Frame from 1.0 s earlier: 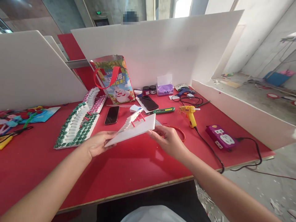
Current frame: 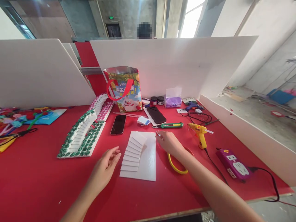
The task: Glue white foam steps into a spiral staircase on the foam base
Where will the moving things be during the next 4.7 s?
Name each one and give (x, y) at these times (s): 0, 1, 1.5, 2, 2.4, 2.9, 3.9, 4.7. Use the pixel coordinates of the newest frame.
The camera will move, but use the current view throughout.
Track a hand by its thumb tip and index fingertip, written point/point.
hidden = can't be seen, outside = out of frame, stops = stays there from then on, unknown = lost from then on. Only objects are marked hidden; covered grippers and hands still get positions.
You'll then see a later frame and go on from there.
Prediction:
yellow hot glue gun: (200, 131) (200, 131) (200, 131) (200, 131) (200, 131) (200, 131) (201, 132) (210, 129)
white foam step with blue stripe: (144, 120) (144, 120) (144, 120) (144, 120) (144, 120) (144, 120) (147, 122) (130, 124)
left hand: (120, 152)/(119, 148) (139, 132)/(133, 129) (135, 131)/(132, 129) (120, 133)/(124, 134) (121, 133)/(124, 135) (124, 135)/(126, 137) (145, 124)/(150, 123) (135, 118)/(132, 117)
right hand: (157, 137)/(157, 142) (147, 178)/(153, 147) (150, 174)/(154, 146) (177, 160)/(171, 151) (175, 149)/(176, 146) (175, 151)/(173, 141) (197, 141)/(202, 142) (201, 129)/(199, 132)

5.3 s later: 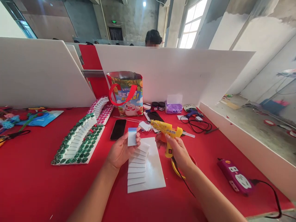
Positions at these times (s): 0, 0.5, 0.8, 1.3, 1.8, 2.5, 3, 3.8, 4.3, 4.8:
yellow hot glue gun: (169, 131) (166, 137) (163, 141) (163, 140) (163, 139) (161, 140) (159, 142) (155, 147) (162, 142) (164, 140)
white foam step with blue stripe: (132, 137) (135, 138) (138, 140) (139, 141) (140, 141) (139, 140) (138, 139) (132, 135) (133, 135) (139, 140)
left hand: (131, 132)/(138, 127) (132, 137)/(138, 131) (135, 137)/(141, 137) (137, 137)/(142, 141) (137, 137)/(143, 141) (137, 137)/(141, 140) (134, 136)/(140, 135) (130, 134)/(135, 126) (128, 133)/(135, 131) (136, 139)/(141, 137)
right hand: (165, 134)/(159, 139) (163, 142)/(159, 150) (159, 146)/(157, 156) (159, 144)/(159, 156) (159, 143)/(159, 156) (157, 144)/(159, 158) (154, 146)/(160, 160) (150, 152)/(159, 162) (158, 148)/(152, 154) (159, 143)/(157, 152)

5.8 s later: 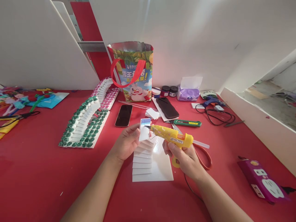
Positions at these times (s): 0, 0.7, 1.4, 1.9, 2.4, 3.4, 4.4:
yellow hot glue gun: (175, 137) (167, 140) (206, 135) (234, 145) (236, 147) stops
white foam step with blue stripe: (145, 129) (139, 124) (130, 121) (128, 122) (127, 122) (137, 117) (139, 125)
scissors with yellow and red handles: (183, 136) (183, 136) (183, 136) (183, 136) (183, 136) (188, 139) (196, 140)
left hand: (141, 128)/(146, 124) (136, 123)/(142, 116) (126, 118)/(130, 110) (124, 118)/(128, 111) (123, 118)/(128, 114) (134, 116)/(138, 110) (136, 122)/(138, 118)
right hand: (168, 142)/(169, 155) (161, 147)/(165, 156) (193, 137)/(189, 144) (217, 142)/(223, 155) (216, 171)/(224, 157) (186, 153)/(184, 141) (196, 149)/(192, 146)

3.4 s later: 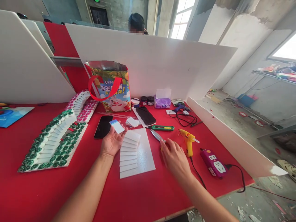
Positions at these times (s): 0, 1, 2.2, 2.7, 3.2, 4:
white foam step with blue stripe: (117, 126) (118, 133) (123, 136) (123, 135) (123, 136) (121, 135)
scissors with yellow and red handles: (161, 140) (169, 140) stops
green utility knife: (162, 128) (162, 128) hidden (182, 106) (174, 110) (163, 116)
left hand: (114, 125)/(117, 120) (116, 130)/(118, 127) (122, 134)/(122, 129) (122, 134)/(122, 131) (122, 134)/(123, 131) (120, 133)/(120, 128)
right hand: (162, 152)/(160, 142) (170, 147)/(167, 146) unknown

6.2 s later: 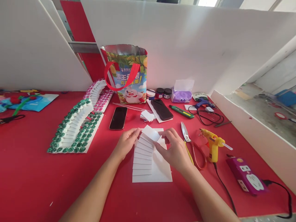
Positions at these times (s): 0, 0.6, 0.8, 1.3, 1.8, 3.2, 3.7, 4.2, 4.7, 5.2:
left hand: (142, 128)/(143, 135) (143, 128)/(144, 134) (144, 128)/(143, 135) (145, 129)/(143, 135) (144, 127)/(143, 135) (148, 129)/(144, 135) (145, 126)/(146, 132) (147, 130)/(145, 135) (147, 129)/(145, 135) (142, 125)/(143, 132)
right hand: (156, 141)/(157, 136) (155, 143)/(157, 137) (155, 142)/(157, 138) (155, 142)/(157, 138) (159, 135)/(163, 140) (155, 138)/(162, 143) (155, 137)/(161, 144) (153, 138)/(160, 145) stops

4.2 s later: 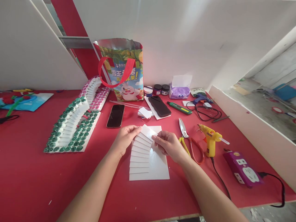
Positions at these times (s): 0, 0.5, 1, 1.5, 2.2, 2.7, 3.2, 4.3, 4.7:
yellow hot glue gun: (211, 136) (211, 136) (211, 136) (211, 136) (211, 136) (211, 136) (211, 136) (209, 128) (170, 128)
plain white foam step: hidden (145, 112) (145, 112) (145, 112) (145, 112) (145, 112) (148, 114) (122, 123) (128, 129)
left hand: (144, 126)/(143, 132) (145, 126)/(143, 132) (139, 122)/(141, 129) (142, 124)/(142, 131) (139, 122)/(138, 128) (143, 115)/(147, 111) (151, 116)/(148, 114) (117, 118)/(125, 116) (123, 126)/(131, 118)
right hand: (151, 134)/(158, 141) (151, 134)/(158, 141) (149, 135)/(157, 143) (148, 136)/(157, 143) (153, 133)/(157, 143) (173, 144)/(180, 156) (191, 151)/(197, 165) (199, 131)/(195, 135) (164, 133)/(160, 144)

